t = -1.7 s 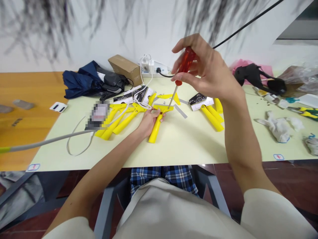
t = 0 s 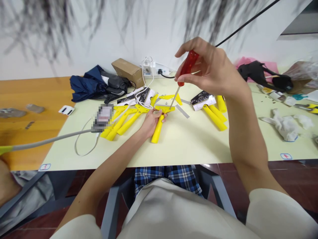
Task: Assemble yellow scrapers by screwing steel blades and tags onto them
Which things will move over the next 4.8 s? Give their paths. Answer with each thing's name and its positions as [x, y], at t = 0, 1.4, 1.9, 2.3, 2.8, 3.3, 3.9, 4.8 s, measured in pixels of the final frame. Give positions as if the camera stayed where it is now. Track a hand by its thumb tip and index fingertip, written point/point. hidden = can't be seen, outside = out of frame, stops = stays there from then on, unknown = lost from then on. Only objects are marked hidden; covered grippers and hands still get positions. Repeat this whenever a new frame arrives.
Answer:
red-handled screwdriver: [182, 80] [178, 78] [208, 41] [175, 82] [174, 93] [177, 96] [209, 70] [178, 126]
yellow scraper: [160, 124] [159, 123] [159, 119] [160, 117] [159, 119] [159, 122] [150, 113] [150, 138]
left hand: [165, 111]/[160, 110] [165, 111]/[158, 109] [163, 107]/[158, 102] [164, 107]/[161, 97] [164, 109]/[164, 99] [164, 112]/[165, 101] [148, 97]/[146, 100] [153, 123]/[157, 124]
right hand: [179, 83]/[178, 63] [173, 86]/[177, 62] [199, 32]/outside [171, 88]/[183, 87] [172, 102]/[183, 97] [174, 108]/[184, 102] [191, 83]/[218, 79] [173, 139]/[171, 139]

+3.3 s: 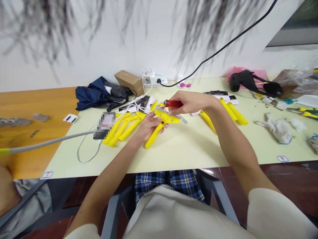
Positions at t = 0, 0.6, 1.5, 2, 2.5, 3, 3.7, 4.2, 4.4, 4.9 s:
red-handled screwdriver: [174, 104] [200, 82] [177, 131] [172, 125] [171, 123] stops
yellow scraper: [158, 127] [150, 119] [150, 143] [134, 153] [132, 154] [144, 147] [165, 70] [179, 78] [176, 79] [175, 76]
black and white cardboard tag: [144, 103] [144, 103] [144, 103] [144, 103] [145, 105] [171, 96] [177, 107] [173, 104] [173, 102] [168, 103]
left hand: [163, 119]/[164, 109] [148, 105]/[146, 107] [153, 129]/[156, 130] [135, 139]/[138, 137] [134, 143]/[134, 137] [146, 134]/[146, 131] [172, 47]/[164, 46] [186, 64]/[178, 57] [186, 67]/[176, 62] [182, 64]/[168, 62]
right hand: [172, 115]/[181, 109] [186, 92]/[209, 89] [172, 144]/[170, 144] [176, 130]/[165, 129] [146, 102]/[147, 97] [178, 93]/[184, 92] [186, 97]/[184, 100] [186, 95]/[185, 101] [184, 96]/[184, 99] [183, 100]/[179, 98]

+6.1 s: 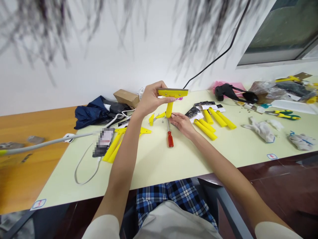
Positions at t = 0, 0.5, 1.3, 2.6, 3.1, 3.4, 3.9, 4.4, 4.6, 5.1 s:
yellow scraper: [170, 102] [170, 101] [170, 100] [165, 96] [165, 99] [160, 105] [164, 119] [156, 107] [158, 112] [166, 117]
black and white cardboard tag: [170, 117] [173, 111] [172, 110] [173, 112] [171, 115] [166, 121] [163, 119] [151, 97] [154, 99] [163, 104]
right hand: [171, 116]/[171, 114] [176, 112]/[174, 111] [176, 111]/[175, 110] [171, 119]/[171, 115] [168, 122]/[169, 119] [165, 128]/[166, 125] [162, 125]/[162, 122] [147, 105]/[152, 105] [152, 113]/[155, 109] [160, 114]/[163, 118]

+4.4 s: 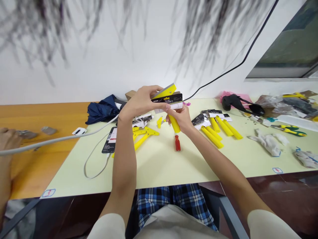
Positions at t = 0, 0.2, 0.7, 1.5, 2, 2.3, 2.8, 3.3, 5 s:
yellow scraper: [171, 112] [172, 116] [180, 122] [185, 122] [182, 117] [184, 121] [193, 130] [201, 130] [209, 128]
black and white cardboard tag: [168, 102] [170, 103] [178, 109] [181, 113] [179, 103] [180, 106] [188, 118] [198, 119] [202, 119]
left hand: [171, 107]/[168, 98] [169, 106]/[167, 99] [175, 98]/[172, 100] [179, 109]/[176, 108] [184, 91]/[178, 100] [186, 100]/[179, 96] [191, 117]/[190, 114] [191, 133]/[195, 132] unknown
right hand: [164, 109]/[167, 109] [167, 117]/[169, 113] [174, 118]/[175, 122] [178, 119]/[175, 123] [185, 113]/[182, 105] [183, 110]/[181, 117] [191, 119]/[191, 114] [197, 120]/[202, 117] unknown

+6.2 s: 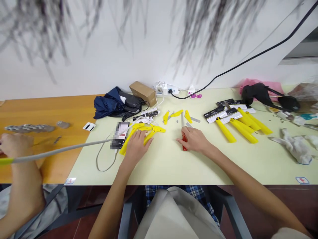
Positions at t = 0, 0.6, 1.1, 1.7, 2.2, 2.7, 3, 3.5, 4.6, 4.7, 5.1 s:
yellow scraper: [149, 136] [175, 134] [169, 127] [169, 130] [168, 130] [169, 131] [168, 131] [166, 131] [166, 135] stops
steel blade: [189, 125] [189, 125] [189, 125] [195, 136] [200, 147] [211, 158] [172, 111] [168, 112] [169, 119] stops
yellow plastic clamp plate: [188, 117] [188, 117] [188, 117] [188, 117] [188, 117] [188, 117] [188, 117] [188, 117] [188, 115] [188, 115] [190, 110]
left hand: [152, 138]/[149, 134] [181, 126]/[179, 128] [170, 117]/[173, 121] [167, 116]/[170, 116] [168, 116]/[168, 116] [169, 118]/[170, 118] [169, 118]/[170, 117] [168, 118]/[168, 118] stops
right hand: [179, 138]/[184, 137] [191, 123]/[190, 118] unknown

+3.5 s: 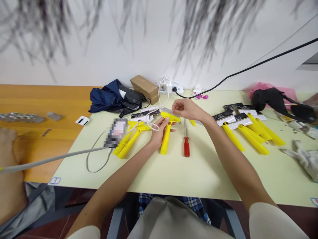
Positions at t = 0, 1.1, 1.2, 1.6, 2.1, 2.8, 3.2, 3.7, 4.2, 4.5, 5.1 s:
yellow scraper: [167, 133] [166, 138] [166, 138] [167, 138] [166, 138] [166, 138] [166, 138] [168, 139] stops
steel blade: [170, 112] [172, 120] [172, 120] [172, 119] [172, 120] [176, 123] [176, 124] hidden hidden hidden [170, 116]
yellow plastic clamp plate: [193, 122] [192, 118] [192, 117] [195, 112] [181, 114] [175, 118] [174, 119] [175, 121] stops

